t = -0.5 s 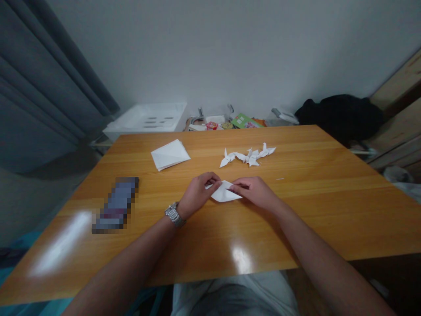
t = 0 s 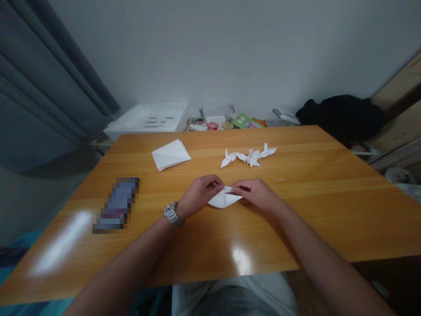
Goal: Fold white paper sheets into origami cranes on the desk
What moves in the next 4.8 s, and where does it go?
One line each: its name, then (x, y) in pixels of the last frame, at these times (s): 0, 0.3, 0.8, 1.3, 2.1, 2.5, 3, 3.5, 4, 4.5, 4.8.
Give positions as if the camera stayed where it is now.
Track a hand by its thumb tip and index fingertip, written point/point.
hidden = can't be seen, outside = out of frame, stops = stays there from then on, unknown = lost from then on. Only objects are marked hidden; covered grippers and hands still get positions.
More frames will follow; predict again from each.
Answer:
partly folded white origami paper: (224, 197) (224, 200) (223, 182) (227, 179) (227, 190) (227, 191) (225, 190) (228, 187) (225, 183) stops
left hand: (224, 187)/(224, 189) (225, 190)/(223, 192) (218, 178)/(214, 180) (227, 184)/(224, 181) (227, 184)/(224, 188) (226, 185)/(224, 188) (224, 183)/(223, 185) (224, 185)/(225, 182) (223, 181)/(222, 177) stops
right hand: (232, 190)/(230, 194) (235, 192)/(235, 199) (237, 179)/(232, 178) (232, 182)/(229, 178) (229, 184)/(231, 191) (230, 185)/(232, 187) (228, 185)/(226, 183) (233, 185)/(228, 179) (234, 180)/(226, 173) (233, 183)/(224, 175) (233, 182)/(227, 177)

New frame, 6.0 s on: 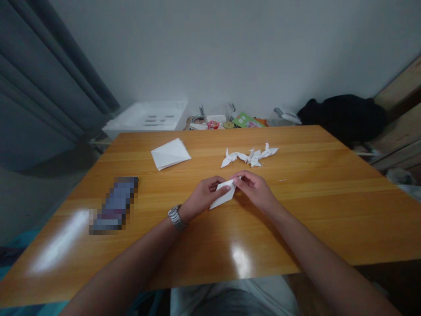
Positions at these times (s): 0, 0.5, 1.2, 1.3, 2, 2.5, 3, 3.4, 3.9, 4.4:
right hand: (234, 180)/(232, 180) (235, 179)/(232, 178) (235, 179)/(232, 178) (234, 180)/(232, 177) (234, 180)/(234, 182) (236, 181)/(239, 176) (235, 181)/(238, 180) (237, 177)/(236, 177) (236, 178)/(236, 169) (234, 179)/(232, 184)

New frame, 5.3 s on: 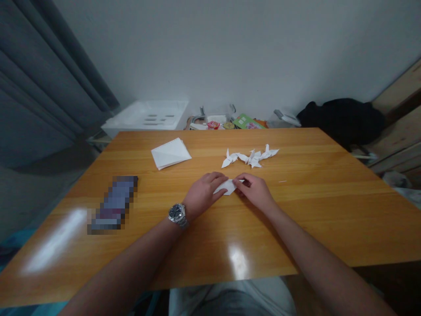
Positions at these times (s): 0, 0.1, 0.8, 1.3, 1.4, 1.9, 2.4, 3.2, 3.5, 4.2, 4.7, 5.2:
left hand: (227, 191)/(229, 180) (228, 194)/(230, 183) (231, 201)/(231, 186) (232, 201)/(232, 186) (232, 202)/(232, 186) (230, 204)/(230, 186) (214, 207)/(215, 190) (224, 205)/(227, 190) (222, 207)/(226, 190) (226, 198)/(225, 190) stops
right hand: (234, 181)/(234, 184) (236, 180)/(236, 183) (230, 197)/(228, 179) (247, 184)/(248, 166) (242, 187)/(241, 166) (231, 199)/(229, 180) (228, 201)/(229, 179) (222, 199)/(223, 176) (225, 198)/(223, 180) (238, 189)/(238, 176) (232, 189)/(231, 189) (231, 193)/(231, 193)

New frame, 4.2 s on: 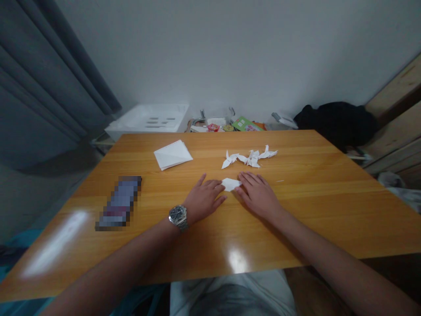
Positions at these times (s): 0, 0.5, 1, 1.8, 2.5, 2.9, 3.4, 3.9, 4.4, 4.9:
right hand: (238, 189)/(237, 176) (232, 188)/(231, 188) (231, 193)/(231, 193) (231, 191)/(230, 193) (231, 192)/(230, 194) (231, 190)/(230, 193) (231, 188)/(229, 188) (231, 186)/(230, 187) (232, 193)/(227, 186) (232, 199)/(227, 184)

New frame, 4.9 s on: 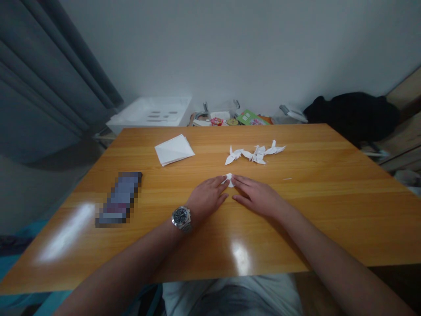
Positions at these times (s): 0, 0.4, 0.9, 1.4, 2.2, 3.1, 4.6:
left hand: (227, 194)/(230, 181) (223, 194)/(228, 184) (223, 196)/(225, 184) (227, 195)/(227, 180) (219, 185)/(224, 180) (226, 190)/(226, 186) (225, 185)/(225, 187)
right hand: (235, 197)/(231, 180) (237, 194)/(230, 181) (243, 196)/(235, 182) (235, 202)/(230, 187) (234, 186)/(226, 184) stops

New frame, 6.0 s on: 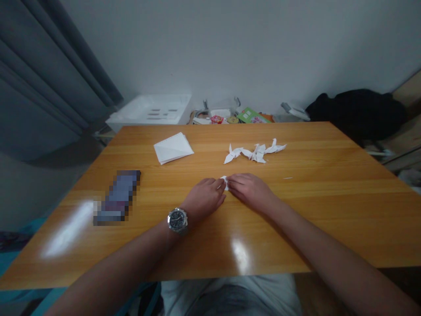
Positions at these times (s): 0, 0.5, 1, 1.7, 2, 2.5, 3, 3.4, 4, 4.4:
left hand: (225, 195)/(226, 186) (224, 197)/(227, 186) (224, 194)/(227, 187) (220, 195)/(224, 187) (215, 189)/(221, 181) (221, 195)/(224, 186) (221, 197)/(226, 185) (221, 195)/(226, 185) (225, 197)/(228, 184) (224, 197)/(228, 186)
right hand: (231, 189)/(226, 187) (233, 191)/(226, 186) (235, 194)/(226, 187) (238, 195)/(228, 186) (236, 200)/(228, 188) (236, 199)/(227, 188) (235, 196)/(227, 190) (236, 196)/(227, 188) (235, 194)/(226, 188) (238, 187)/(228, 182)

